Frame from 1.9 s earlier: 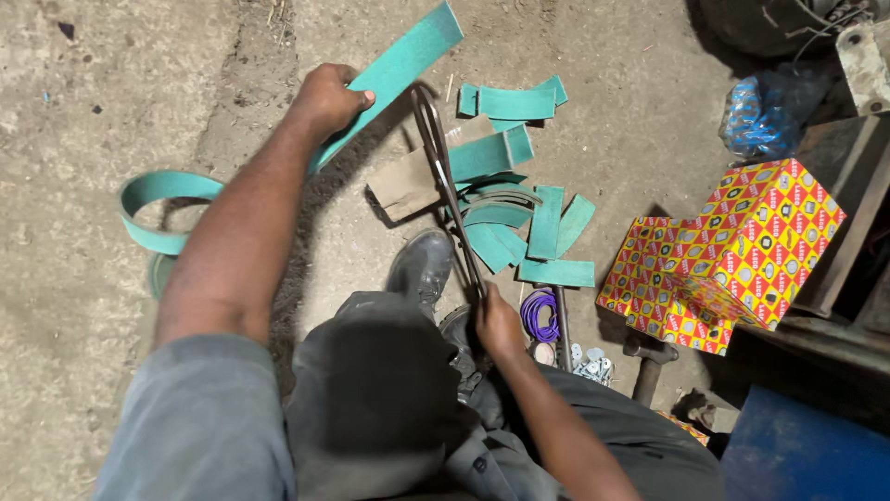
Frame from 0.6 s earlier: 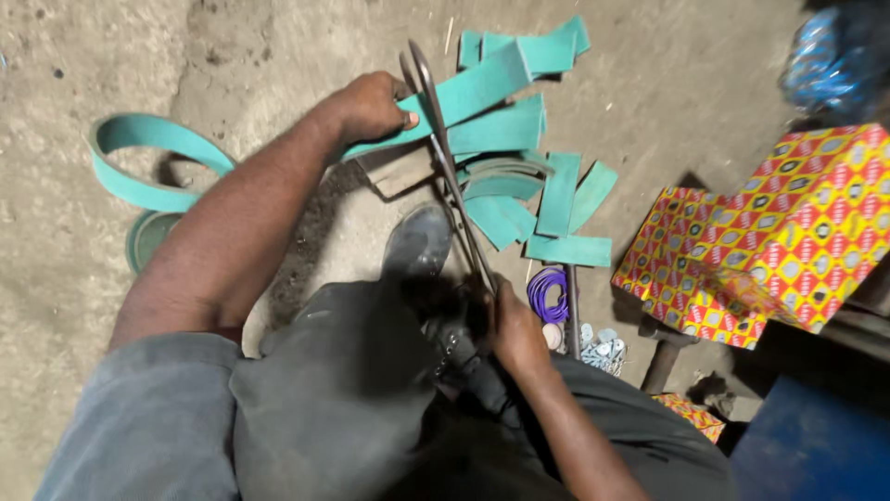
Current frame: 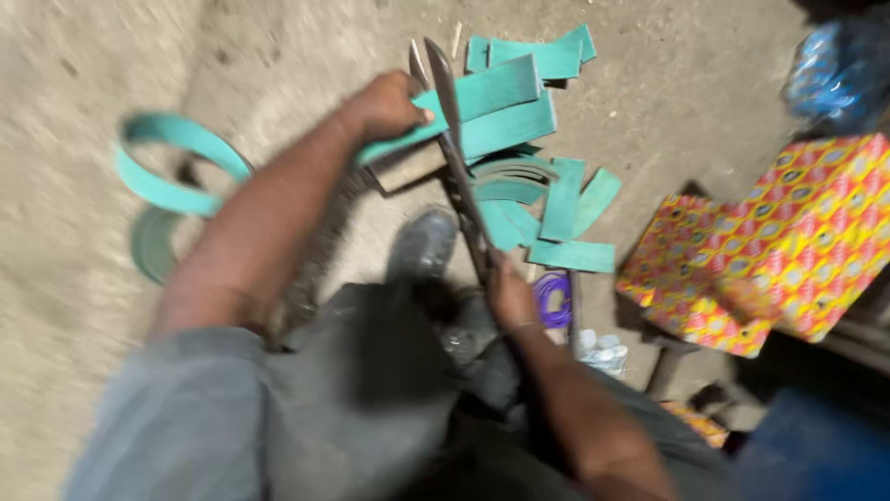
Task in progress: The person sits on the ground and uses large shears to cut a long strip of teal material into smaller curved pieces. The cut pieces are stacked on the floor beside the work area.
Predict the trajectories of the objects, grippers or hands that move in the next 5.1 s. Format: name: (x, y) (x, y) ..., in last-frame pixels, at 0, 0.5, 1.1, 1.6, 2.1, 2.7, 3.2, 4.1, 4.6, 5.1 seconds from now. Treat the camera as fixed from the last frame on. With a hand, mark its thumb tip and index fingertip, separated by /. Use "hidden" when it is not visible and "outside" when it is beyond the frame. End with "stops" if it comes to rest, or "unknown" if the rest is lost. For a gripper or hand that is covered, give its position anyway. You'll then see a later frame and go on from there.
large metal shears: (456, 160) (441, 158) (449, 157) (452, 157) (453, 150) (446, 143) (443, 153) (439, 170) (446, 163) (442, 159)
long coiled teal strip: (406, 136) (388, 135) (395, 142) (397, 147) (397, 143) (454, 226) (330, 93) (255, 128) (245, 103) (242, 106)
left hand: (425, 118)/(414, 102) (421, 121)/(412, 101) (419, 131)/(416, 114) (421, 132)/(414, 112) (424, 130)/(417, 101) (474, 217)/(471, 185) (340, 94)/(328, 80) (410, 117)/(405, 101) stops
right hand: (484, 269)/(488, 247) (469, 265)/(475, 236) (487, 290)/(491, 261) (494, 296)/(501, 262) (491, 278)/(500, 247) (474, 219)/(472, 212) (467, 264)/(486, 242) (480, 303)/(488, 283) (482, 299)/(489, 282) (478, 290)/(485, 273)

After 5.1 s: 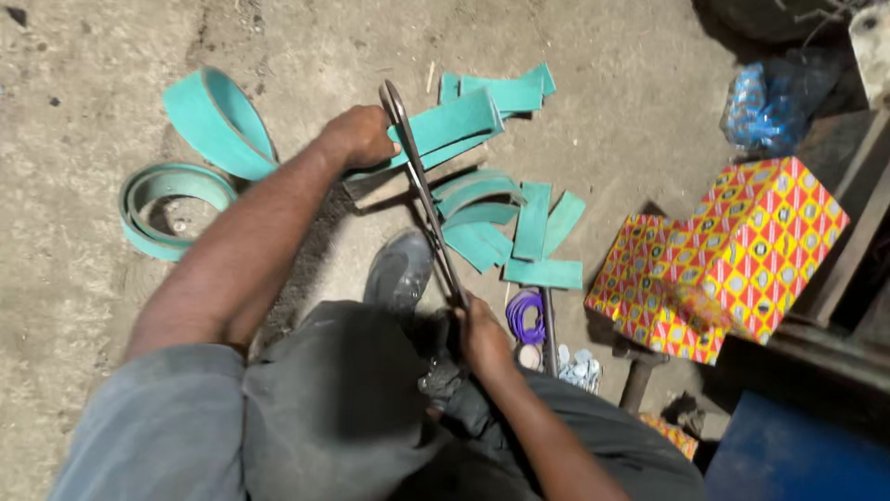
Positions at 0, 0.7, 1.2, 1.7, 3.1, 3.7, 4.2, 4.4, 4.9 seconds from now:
long coiled teal strip: (229, 146) (242, 156) (241, 140) (234, 153) (250, 165) (261, 237) (238, 237) (314, 264) (239, 294)
left hand: (396, 154)/(384, 138) (398, 158)/(392, 136) (402, 162)/(394, 140) (402, 167)/(396, 149) (413, 181)/(406, 158) (445, 234)/(440, 210) (224, 241)/(154, 201) (153, 256)/(98, 237) (127, 391)/(62, 397)
right hand: (462, 316)/(468, 300) (457, 310)/(466, 291) (469, 325)/(475, 301) (475, 329)/(483, 298) (474, 318)/(483, 286) (451, 243)/(453, 223) (545, 258)/(521, 235) (698, 208)/(674, 219) (447, 256)/(451, 233)

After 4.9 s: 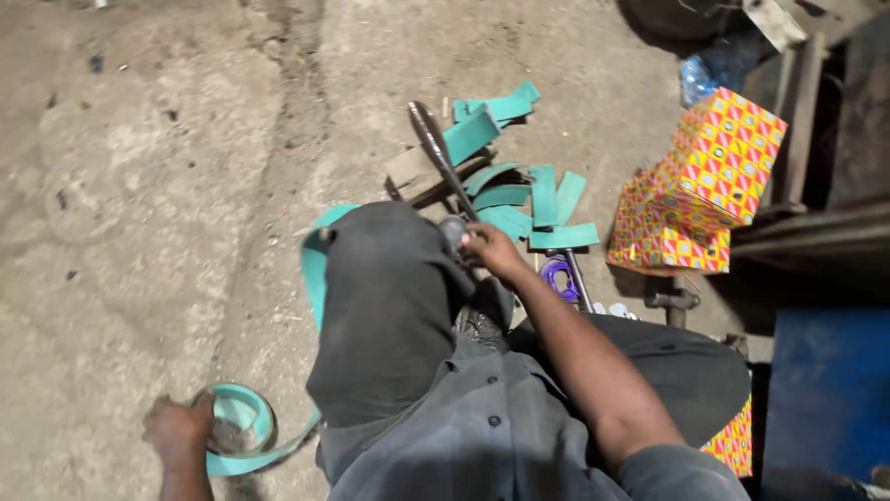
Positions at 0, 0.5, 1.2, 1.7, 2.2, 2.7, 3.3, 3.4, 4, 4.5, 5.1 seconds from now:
large metal shears: (449, 174) (478, 207) (476, 201) (463, 183) stops
long coiled teal strip: (314, 278) (270, 295) (270, 295) hidden hidden hidden hidden hidden hidden hidden hidden
stack of curved teal pieces: (498, 188) (498, 188) (498, 188) (534, 197) (531, 189) (513, 190) (535, 179) (533, 184) (564, 147) (578, 155) (584, 165)
teal rectangular piece: (569, 195) (569, 195) (569, 195) (571, 209) (576, 198) (586, 201) (553, 186) (553, 187) hidden hidden hidden
teal rectangular piece: (565, 237) (565, 237) (565, 237) (565, 237) (565, 237) (565, 237) (565, 237) (565, 237) (578, 202) (573, 183) hidden
left hand: (215, 389)/(164, 396) (477, 166)/(472, 135) (510, 149)/(502, 126) (529, 197)/(526, 190) (507, 171)/(520, 143) (522, 214)/(528, 200) (512, 186)/(516, 167) (512, 185)/(516, 166) (541, 164)/(547, 146) (568, 171)/(555, 148) (584, 187)/(562, 152)
right hand: (466, 238)/(466, 227) (506, 299)/(517, 282) (516, 270)/(516, 256) (562, 238)/(568, 232) (554, 217)/(578, 213) (585, 203)/(597, 196) (544, 205)/(557, 186) (547, 211)/(558, 191) (578, 213)/(574, 207) (578, 188)/(570, 177) (593, 171)/(568, 168)

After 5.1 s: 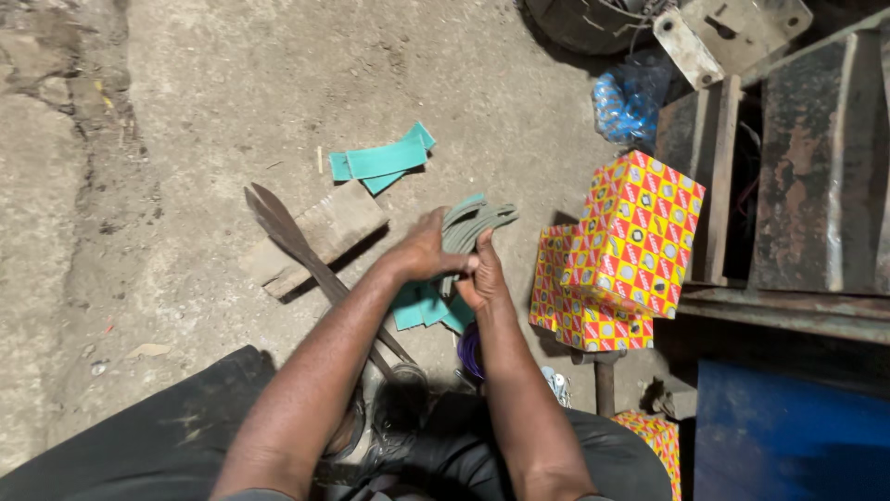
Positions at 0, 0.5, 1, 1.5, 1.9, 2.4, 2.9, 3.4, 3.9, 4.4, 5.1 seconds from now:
stack of curved teal pieces: (467, 230) (449, 227) (437, 235) (422, 291) (442, 364) (440, 371) (424, 304) (419, 241) (434, 241) (431, 262) (432, 246)
teal rectangular piece: (459, 316) (459, 316) (457, 297) (470, 257) (415, 288) (409, 281) (417, 262) hidden hidden hidden hidden
left hand: (472, 259)/(442, 205) (450, 240)/(430, 194) (423, 236)/(433, 198) (407, 296)/(414, 264) (428, 351)/(433, 339) (429, 361)/(432, 349) (404, 315)/(424, 293) (383, 261)/(402, 215) (410, 238)/(425, 201) (402, 257)/(420, 219) (407, 272)/(400, 214)
right hand: (483, 231)/(456, 219) (439, 261)/(467, 201) (467, 281)/(492, 259) (468, 248)/(477, 238) (424, 305)/(430, 273) (411, 301)/(430, 273) (431, 274)/(446, 251) (448, 235)/(456, 209) (455, 236)/(452, 216) (456, 245)/(448, 231) (465, 228)/(464, 212)

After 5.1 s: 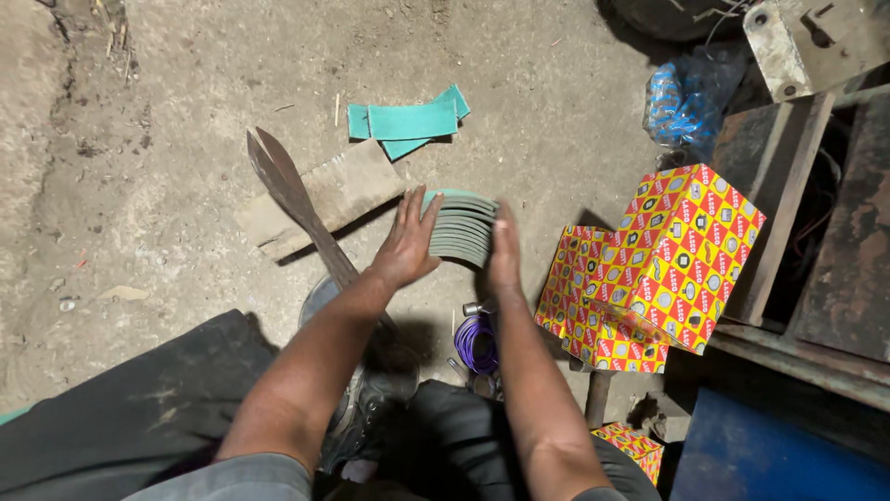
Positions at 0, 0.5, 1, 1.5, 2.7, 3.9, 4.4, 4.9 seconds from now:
stack of curved teal pieces: (462, 230) (437, 215) (457, 233) (468, 222) (474, 226) (466, 227) (470, 219) (472, 222)
small bunch of teal pieces: (410, 121) (410, 121) (424, 158) (457, 174) hidden hidden hidden hidden
left hand: (430, 252)/(435, 188) (428, 232)/(433, 194) (430, 231)/(435, 198) (450, 257)/(452, 184) (454, 270)/(466, 185) (449, 279)/(448, 210) (465, 234)/(496, 201) (449, 247)/(485, 193)
right hand: (502, 217)/(501, 198) (456, 157)/(459, 127) (442, 162)/(447, 132) (493, 196)/(494, 184) (525, 211)/(530, 191) (505, 214)/(505, 192) (504, 208)/(500, 191) (512, 237)/(528, 212)

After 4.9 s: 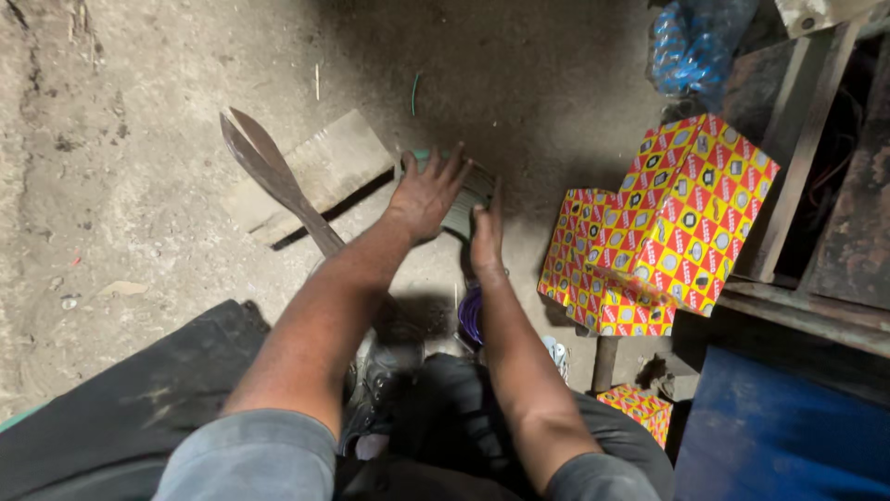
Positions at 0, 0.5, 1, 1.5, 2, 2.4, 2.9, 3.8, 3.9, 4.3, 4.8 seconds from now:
stack of curved teal pieces: (459, 192) (455, 232) (433, 254) (423, 258) (436, 319) outside outside outside outside outside outside
left hand: (436, 221)/(469, 160) (476, 232)/(460, 224) (412, 238)/(452, 242) (410, 236)/(441, 240) (409, 304)/(471, 268) outside outside outside outside outside outside
right hand: (502, 205)/(519, 177) (493, 230)/(476, 222) (406, 225)/(423, 249) (402, 235)/(420, 247) (433, 359)/(496, 289) outside outside outside outside outside outside

